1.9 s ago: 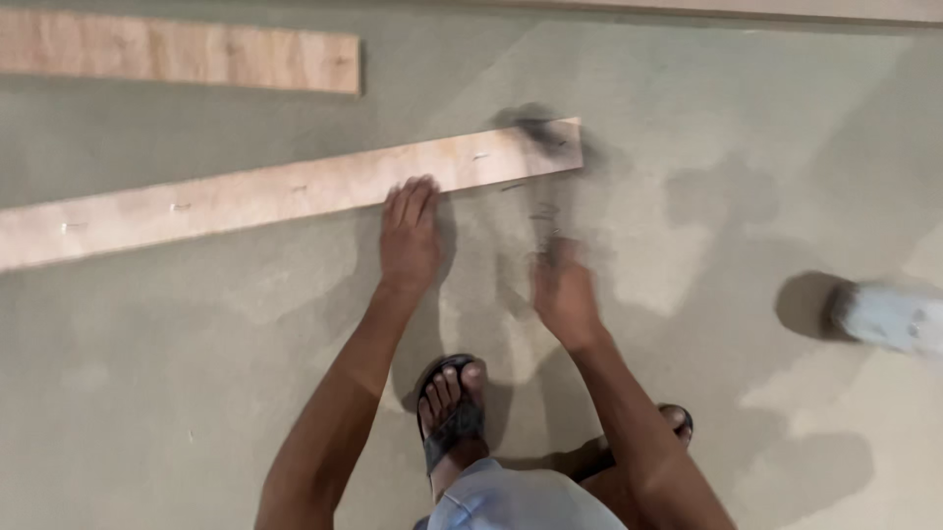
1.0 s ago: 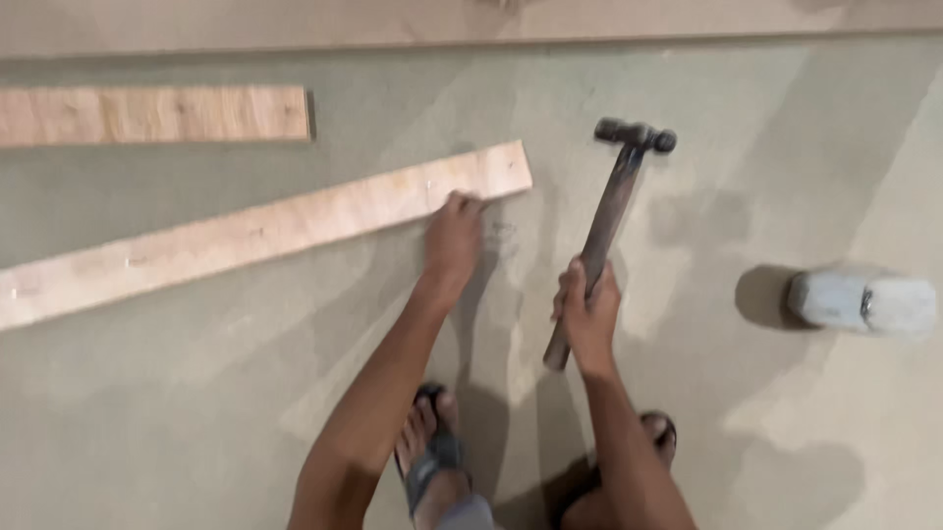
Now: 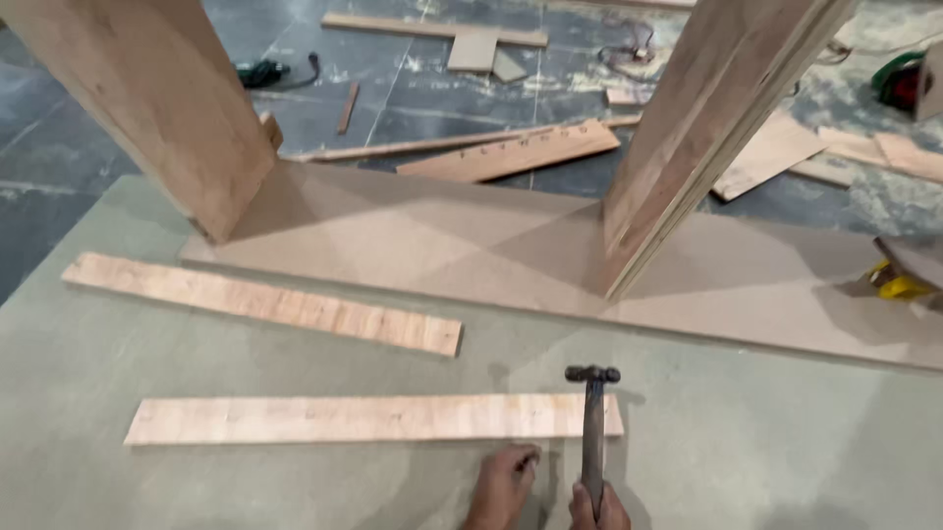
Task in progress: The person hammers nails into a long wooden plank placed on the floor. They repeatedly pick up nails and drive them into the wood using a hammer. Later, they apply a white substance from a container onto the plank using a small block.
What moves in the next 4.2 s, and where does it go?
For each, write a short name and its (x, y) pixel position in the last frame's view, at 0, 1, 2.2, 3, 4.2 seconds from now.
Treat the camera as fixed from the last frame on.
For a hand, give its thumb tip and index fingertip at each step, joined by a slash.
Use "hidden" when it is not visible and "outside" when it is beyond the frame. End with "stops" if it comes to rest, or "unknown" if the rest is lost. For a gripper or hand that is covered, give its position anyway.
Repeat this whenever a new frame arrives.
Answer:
ball-peen hammer: (592, 439) (581, 427) (538, 440) (576, 422) (634, 422)
single steel nail: (526, 461) (477, 393) (481, 385) (480, 398) (480, 398)
left hand: (532, 462)/(535, 453) (480, 402)/(478, 393) (478, 396)/(476, 391) (460, 448)/(461, 422) (462, 458)/(463, 417)
right hand: (579, 483)/(581, 485) (565, 456)/(564, 463) (534, 468)/(543, 472) (554, 470)/(562, 465) (627, 466)/(642, 464)

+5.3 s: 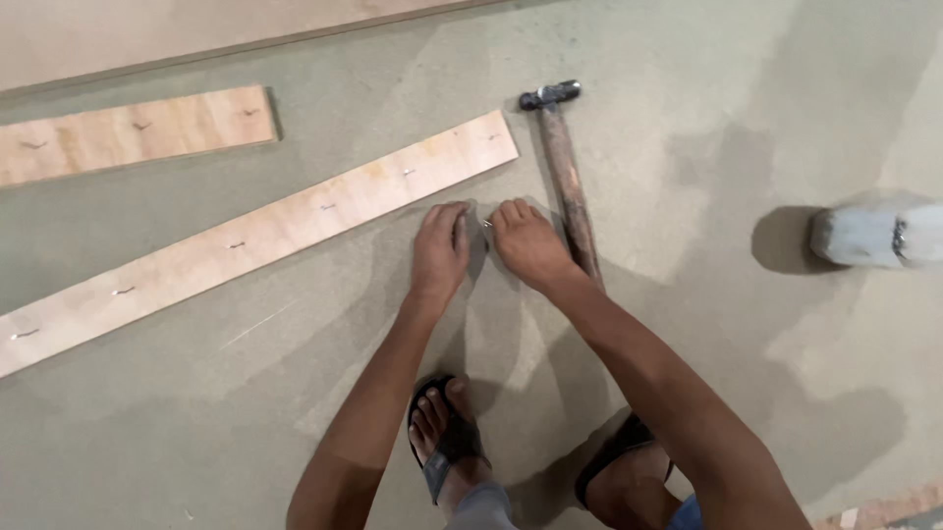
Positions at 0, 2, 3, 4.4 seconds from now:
ball-peen hammer: (567, 180) (567, 180) (670, 232) (762, 408)
long plywood plank with nails: (236, 247) (236, 247) (236, 218) (679, 195)
left hand: (461, 219)/(464, 204) (546, 236)/(561, 230) (190, 261)/(158, 200) (606, 243)/(583, 194)
right hand: (507, 237)/(501, 225) (727, 176)/(755, 184) (681, 277)/(703, 238) (726, 204)/(724, 144)

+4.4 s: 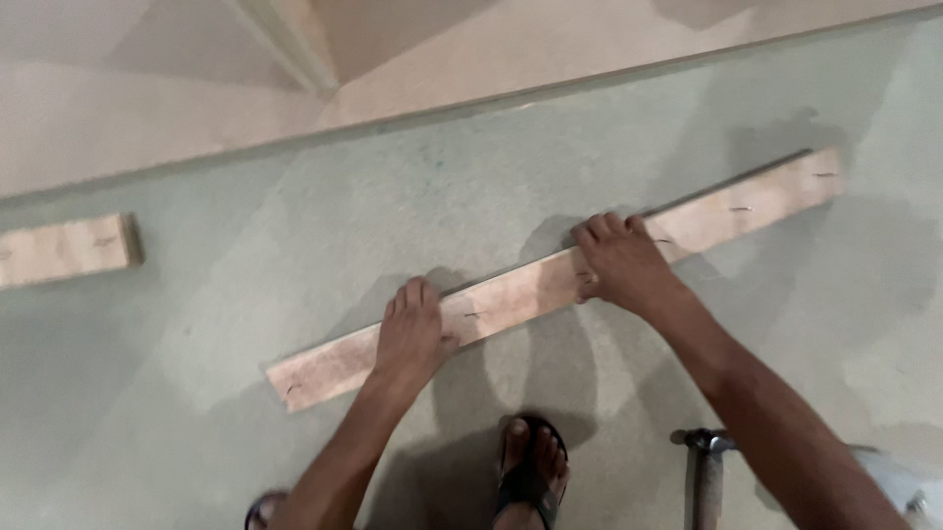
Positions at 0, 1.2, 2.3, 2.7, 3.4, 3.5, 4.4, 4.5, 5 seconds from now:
long plywood plank with nails: (553, 283) (557, 93) (576, 113) (576, 113) (523, 152) (527, 152) (619, 150) stops
small brown wooden block: hidden hidden outside (897, 109) (865, 213) (842, 213) (794, 165) (799, 168) (891, 261)
yellow tub of white glue: hidden outside outside (821, 87) (800, 197) (779, 197) (780, 234) (780, 238) (780, 254)
left hand: (451, 338)/(430, 290) (447, 126)/(432, 70) (594, 163)/(604, 128) (589, 145)/(595, 112) (562, 152)/(573, 108) (572, 145)/(582, 101) (812, 205)/(803, 173) (811, 199)/(797, 161) (729, 143)/(730, 137)
right hand: (582, 300)/(578, 241) (584, 102)/(578, 53) outside (922, 87)/(914, 78) (911, 213)/(904, 204) (890, 200)/(882, 194) (779, 192)/(856, 128) (813, 180)/(868, 131) (916, 234)/outside

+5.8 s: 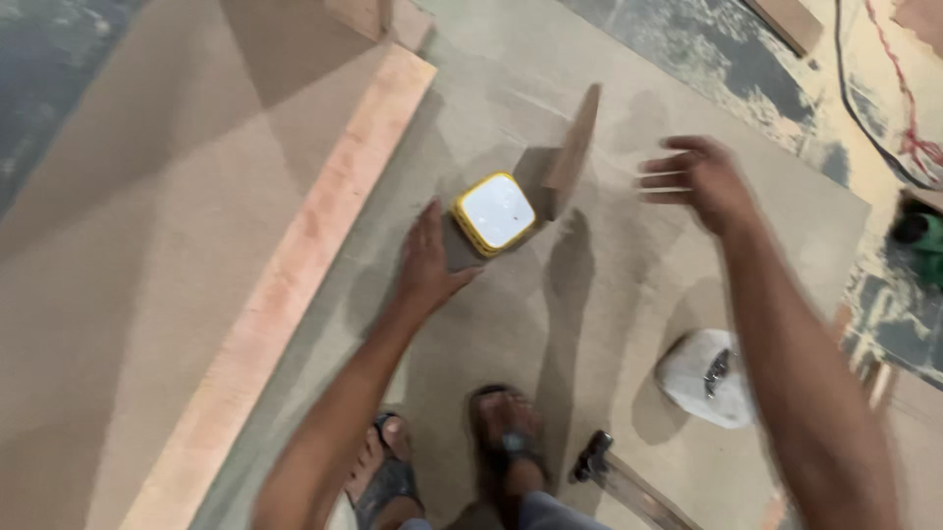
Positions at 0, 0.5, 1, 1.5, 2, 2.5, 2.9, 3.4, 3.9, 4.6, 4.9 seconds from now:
small brown wooden block: (575, 150) (579, 151) (676, 205) (653, 244) stops
yellow tub of white glue: (494, 215) (494, 215) (494, 215) (538, 254) (503, 129) (506, 112) stops
left hand: (476, 267)/(436, 198) (455, 266)/(437, 222) (502, 285)/(472, 222) (544, 284)/(515, 209) (518, 170)/(481, 125) (505, 187)/(478, 138) (497, 198)/(482, 161) (495, 203)/(484, 167) (494, 205)/(482, 167) (482, 221)/(475, 187) (410, 247)/(404, 212)
right hand: (699, 160)/(681, 142) (541, 180)/(607, 139) (732, 235)/(692, 220) (643, 237)/(656, 215) (565, 206)/(612, 178) (580, 201)/(624, 171) (566, 201)/(607, 171) (571, 220)/(610, 192) (550, 200)/(590, 170) (579, 205)/(587, 178) (478, 212)/(475, 153)

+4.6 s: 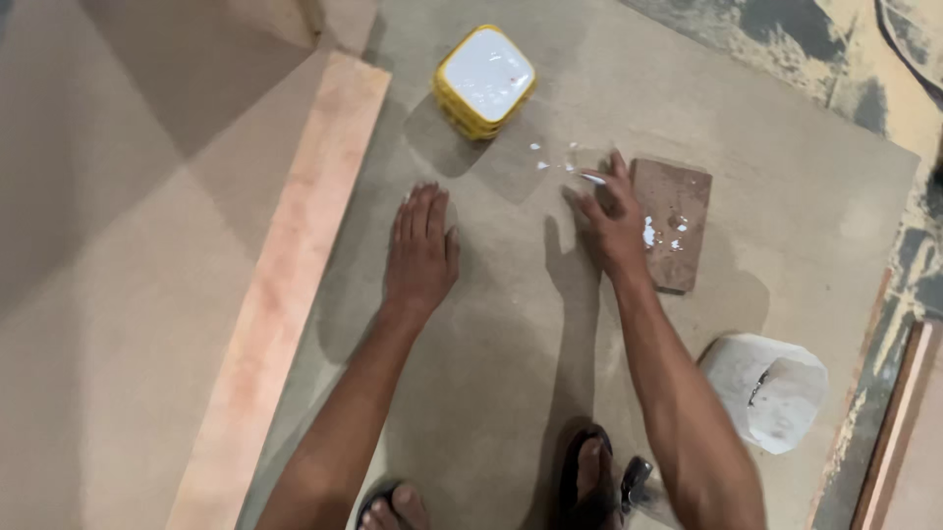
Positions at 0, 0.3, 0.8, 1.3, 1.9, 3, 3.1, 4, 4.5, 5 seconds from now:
left hand: (453, 232)/(441, 193) (370, 274)/(355, 236) (289, 300)/(275, 246) (312, 293)/(296, 254) (397, 287)/(379, 247) (393, 288)/(380, 247) (394, 292)/(382, 251) (312, 287)/(275, 247) (285, 296)/(252, 255) (381, 312)/(366, 266)
right hand: (567, 202)/(575, 168) (449, 221)/(437, 153) (348, 198)/(342, 124) (420, 242)/(432, 185) (516, 226)/(543, 183) (513, 218)/(520, 174) (509, 215)/(516, 171) (353, 240)/(325, 172) (415, 251)/(416, 205) (489, 241)/(508, 186)

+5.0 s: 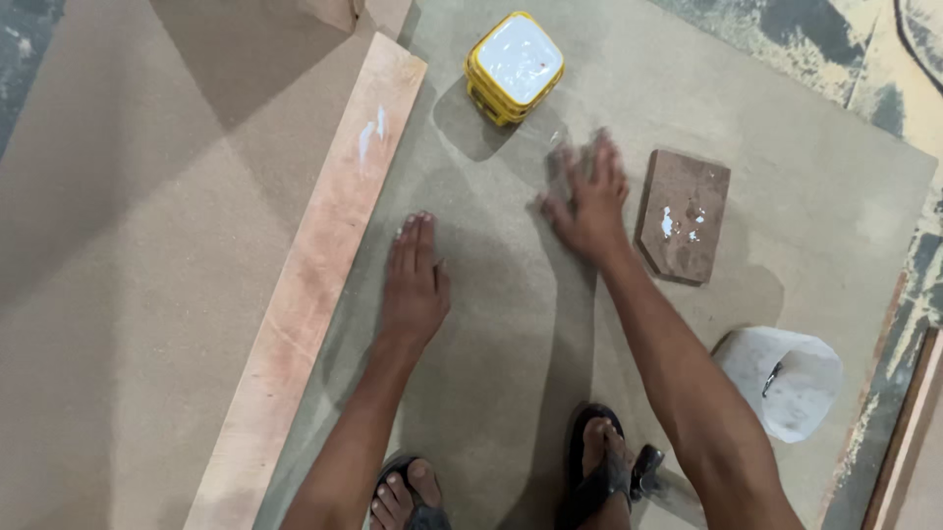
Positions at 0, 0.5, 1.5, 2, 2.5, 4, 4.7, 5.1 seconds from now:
small brown wooden block: (684, 215) (684, 215) (576, 217) (561, 214) stops
left hand: (434, 262)/(423, 215) (447, 255)/(442, 209) (544, 281)/(524, 221) (531, 276)/(512, 221) (491, 277)/(472, 232) (518, 310)/(510, 261) (466, 316)/(460, 274) (315, 329)/(239, 305)
right hand: (539, 198)/(562, 142) (540, 204)/(560, 143) (561, 282)/(603, 208) (559, 283)/(572, 221) (565, 270)/(554, 241) (556, 314)/(545, 217) (536, 301)/(525, 263) (370, 266)/(360, 206)

